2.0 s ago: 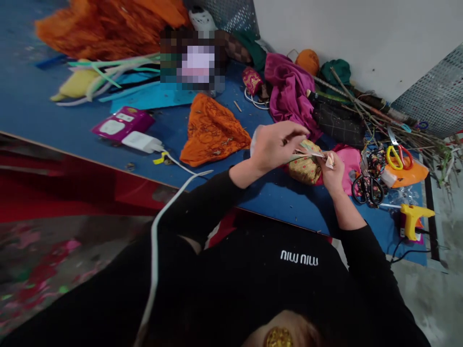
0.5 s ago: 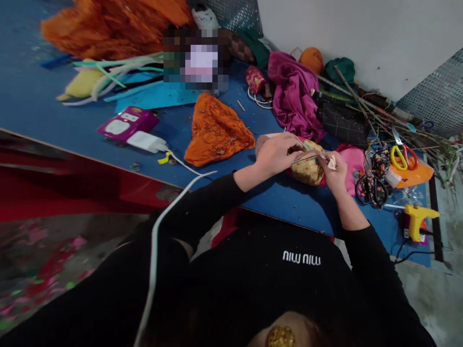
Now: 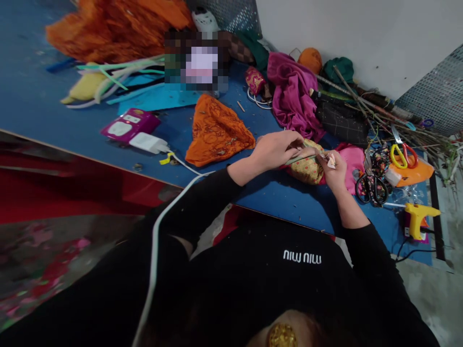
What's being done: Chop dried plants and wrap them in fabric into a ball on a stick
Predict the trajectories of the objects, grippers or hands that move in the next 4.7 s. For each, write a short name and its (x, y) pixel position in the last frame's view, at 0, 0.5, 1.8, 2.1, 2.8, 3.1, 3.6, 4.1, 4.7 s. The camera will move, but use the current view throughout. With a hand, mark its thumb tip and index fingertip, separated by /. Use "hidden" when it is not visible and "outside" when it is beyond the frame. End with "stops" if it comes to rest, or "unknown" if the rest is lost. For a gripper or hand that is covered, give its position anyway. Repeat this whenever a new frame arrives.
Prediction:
yellow and pink patterned fabric bundle: (307, 164) (307, 164) (312, 174) (316, 170) (311, 165) (306, 167) (309, 166) (310, 162) (314, 159)
left hand: (296, 149)/(302, 146) (300, 142)/(304, 138) (319, 156)/(323, 159) (315, 163)/(323, 149) (283, 147)/(277, 144) (267, 139)/(269, 136) (277, 128)/(268, 128) (271, 147)/(265, 146) (285, 173)/(288, 173)
right hand: (316, 155)/(319, 160) (316, 155)/(318, 160) (315, 158)/(316, 155) (325, 157)/(320, 157) (325, 157)/(320, 155) (317, 162)/(313, 162) (318, 160)/(316, 160) (325, 158)/(324, 157) (328, 156)/(327, 156)

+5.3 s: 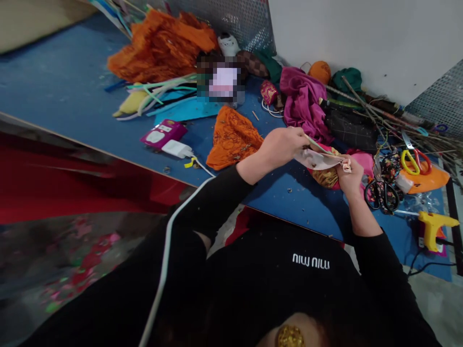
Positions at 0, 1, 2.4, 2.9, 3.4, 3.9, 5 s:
left hand: (303, 144)/(310, 147) (299, 178)/(301, 173) (308, 182)/(307, 185) (310, 150)/(317, 150) (319, 158)/(320, 161) (316, 156)/(318, 162) (322, 160)/(321, 146)
right hand: (336, 163)/(333, 161) (337, 160)/(336, 159) (342, 158)/(346, 161) (338, 165)/(335, 163) (337, 167)/(332, 163) (335, 167)/(332, 165) (331, 163)/(337, 170)

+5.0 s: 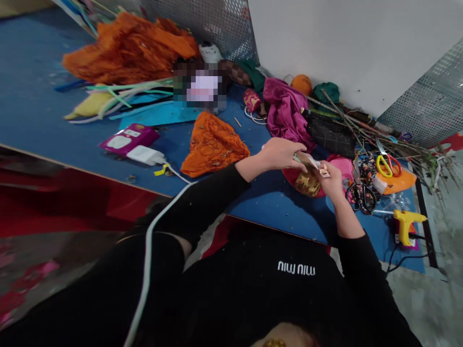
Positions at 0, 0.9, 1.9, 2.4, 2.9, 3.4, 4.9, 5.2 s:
yellow and pink patterned fabric bundle: (307, 177) (305, 185) (303, 184) (302, 178) (303, 179) (303, 180) (302, 185) (302, 187)
left hand: (304, 165)/(303, 153) (313, 164)/(315, 168) (302, 164)/(305, 167) (298, 153)/(300, 157) (303, 155)/(300, 143) (298, 154)/(300, 159) (295, 167)/(300, 171) (300, 172)/(298, 158)
right hand: (313, 168)/(319, 175) (305, 171)/(308, 162) (304, 173)/(301, 154) (310, 168)/(305, 167) (312, 168)/(310, 169) (312, 173)/(309, 168) (301, 169)/(304, 165) (301, 172)/(304, 171)

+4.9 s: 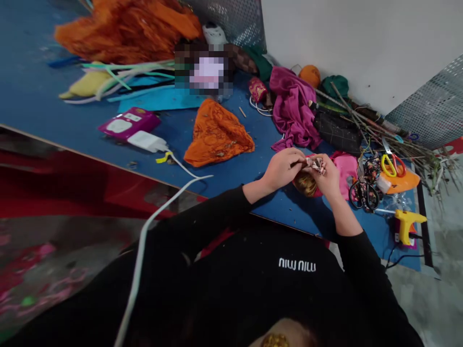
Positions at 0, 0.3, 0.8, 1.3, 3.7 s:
yellow and pink patterned fabric bundle: (307, 180) (307, 182) (317, 173) (341, 160) (310, 186)
left hand: (300, 162)/(306, 165) (305, 167)/(304, 152) (291, 141)/(293, 132) (300, 162)/(311, 155) (326, 180)/(322, 169)
right hand: (306, 164)/(309, 161) (307, 167)/(309, 166) (334, 154)/(329, 163) (367, 145)/(359, 155) (318, 164)/(316, 160)

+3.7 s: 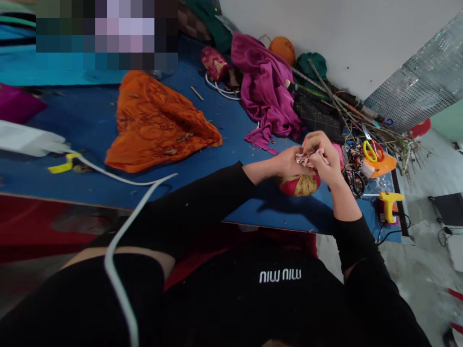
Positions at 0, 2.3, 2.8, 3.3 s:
yellow and pink patterned fabric bundle: (300, 180) (292, 165) (292, 161) (294, 158)
right hand: (311, 155)/(305, 150) (278, 175)/(286, 155) (273, 177)/(288, 145) (287, 164)/(292, 150)

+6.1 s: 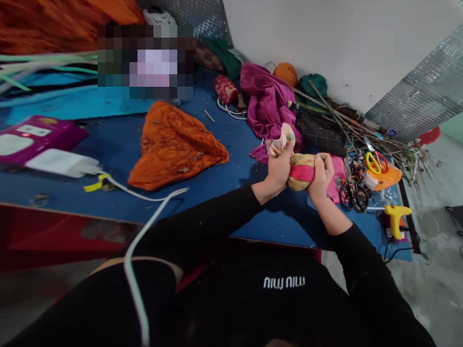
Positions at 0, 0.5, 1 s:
right hand: (318, 157)/(315, 163) (277, 184)/(297, 150) (280, 182)/(292, 158)

